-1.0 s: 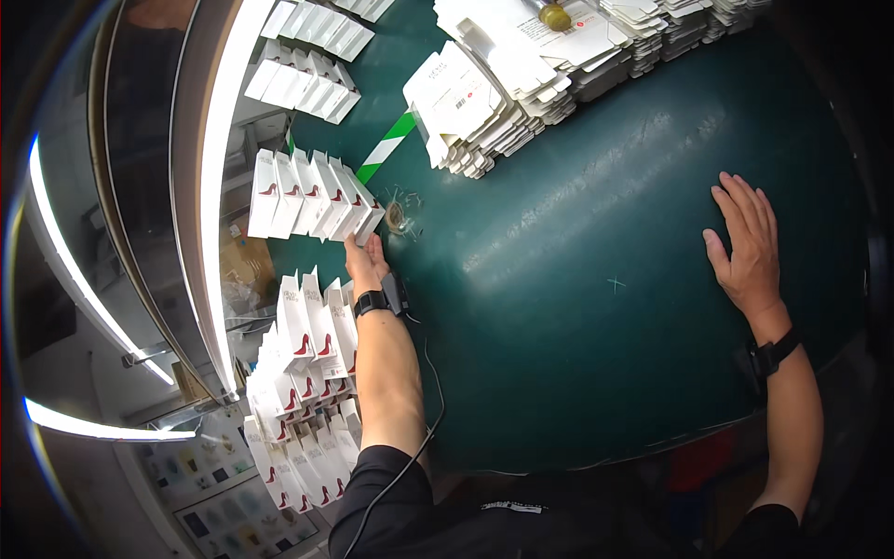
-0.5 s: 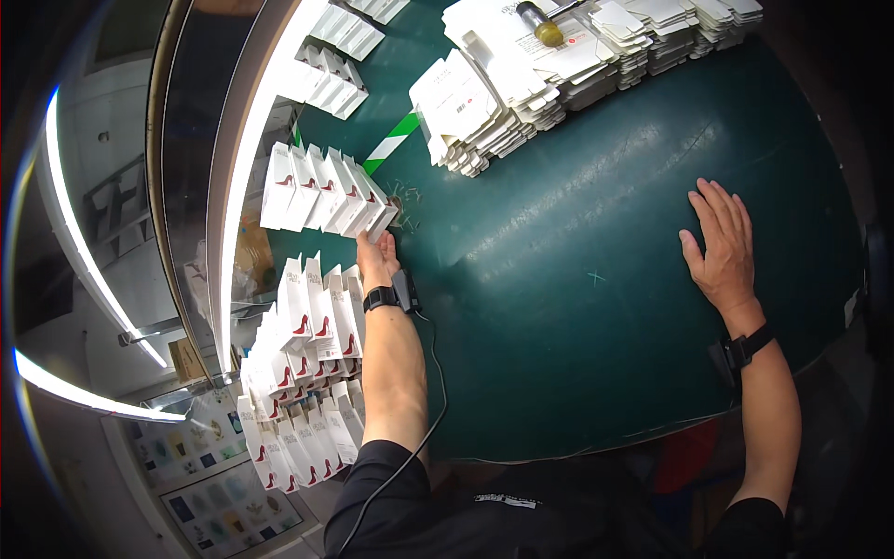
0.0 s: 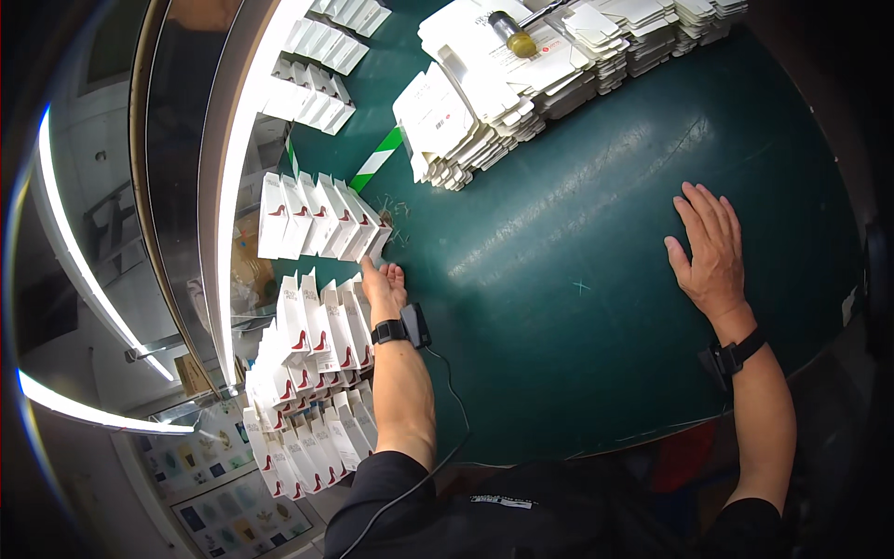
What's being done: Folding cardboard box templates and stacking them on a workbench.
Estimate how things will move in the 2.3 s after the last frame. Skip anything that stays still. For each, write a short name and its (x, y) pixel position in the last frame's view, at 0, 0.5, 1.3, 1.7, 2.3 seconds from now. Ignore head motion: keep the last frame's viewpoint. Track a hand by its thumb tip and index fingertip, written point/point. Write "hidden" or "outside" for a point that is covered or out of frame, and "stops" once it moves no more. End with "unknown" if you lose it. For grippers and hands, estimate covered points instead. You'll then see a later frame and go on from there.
left hand: (365, 254)/(377, 261) (343, 150)/(345, 153) (316, 131)/(324, 140) stops
right hand: (680, 237)/(683, 197) (685, 242)/(686, 201) (686, 254)/(696, 217) (690, 259)/(699, 221) (696, 264)/(701, 222)

